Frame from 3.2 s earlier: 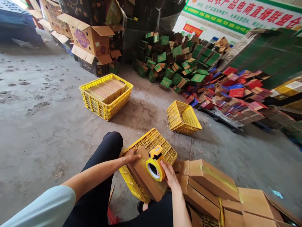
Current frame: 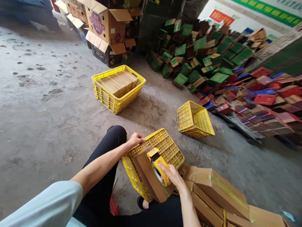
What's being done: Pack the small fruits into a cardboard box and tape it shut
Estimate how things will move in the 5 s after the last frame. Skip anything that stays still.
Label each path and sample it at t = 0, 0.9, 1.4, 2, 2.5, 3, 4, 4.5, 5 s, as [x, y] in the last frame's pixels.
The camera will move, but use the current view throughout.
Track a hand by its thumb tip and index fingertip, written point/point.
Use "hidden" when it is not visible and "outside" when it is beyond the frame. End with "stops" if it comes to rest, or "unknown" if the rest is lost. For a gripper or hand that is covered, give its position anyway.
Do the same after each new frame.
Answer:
yellow tape dispenser: [159, 167] [156, 166] [155, 164] [155, 163] [155, 163] [155, 164] [157, 166] [158, 168] [160, 169]
left hand: [147, 141]/[143, 143] [141, 143]/[140, 146] [142, 143]/[140, 146] [142, 147]/[141, 150] [141, 149]/[142, 150] unknown
right hand: [158, 165]/[160, 170] [156, 161]/[159, 167] [154, 159]/[158, 165] [154, 160]/[157, 165] [154, 160]/[157, 165] [155, 161]/[157, 165] [155, 160]/[156, 167] [157, 161]/[157, 169] [158, 164]/[158, 172]

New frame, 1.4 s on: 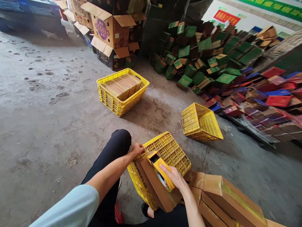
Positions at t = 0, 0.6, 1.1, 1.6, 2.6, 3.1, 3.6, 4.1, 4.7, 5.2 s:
brown cardboard box: [157, 183] [156, 183] [157, 183] [158, 184] [160, 185] [160, 184] [160, 184] [161, 186] stops
yellow tape dispenser: [161, 171] [160, 170] [160, 170] [161, 171] [163, 173] [164, 175] [166, 177] [167, 183] [170, 186] [169, 186]
right hand: [160, 166]/[163, 172] [160, 167]/[163, 172] [160, 167]/[163, 172] [160, 167]/[163, 172] [161, 167]/[162, 174] [162, 168]/[163, 177] [164, 171]/[164, 180] [166, 177]/[167, 185] [169, 179]/[169, 188] [168, 179]/[169, 188]

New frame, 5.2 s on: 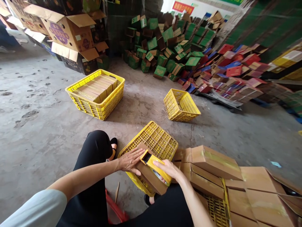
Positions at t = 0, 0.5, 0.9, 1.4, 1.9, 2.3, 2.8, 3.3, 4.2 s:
yellow tape dispenser: [156, 167] [157, 169] [161, 173] [162, 174] [162, 175] [165, 179] [165, 179] [166, 180] [171, 187]
left hand: [141, 176]/[147, 153] [141, 175]/[147, 154] [141, 177]/[147, 155] [145, 183]/[151, 158] [145, 182]/[151, 158] [145, 182]/[150, 159] [148, 185]/[154, 162] [148, 185]/[154, 161] [151, 191]/[158, 167]
right hand: [154, 162]/[157, 169] [155, 163]/[158, 171] [158, 167]/[162, 175] [159, 168]/[161, 176] [159, 169]/[161, 179] [163, 173]/[166, 182] [163, 173]/[165, 182] [164, 174]/[167, 183] [168, 180]/[171, 191]

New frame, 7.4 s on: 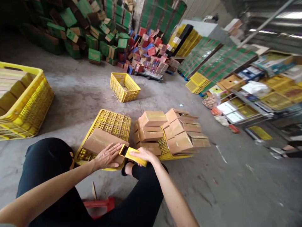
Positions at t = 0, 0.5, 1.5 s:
right hand: [130, 153]/[135, 159] [132, 154]/[136, 160] [136, 157]/[140, 163]

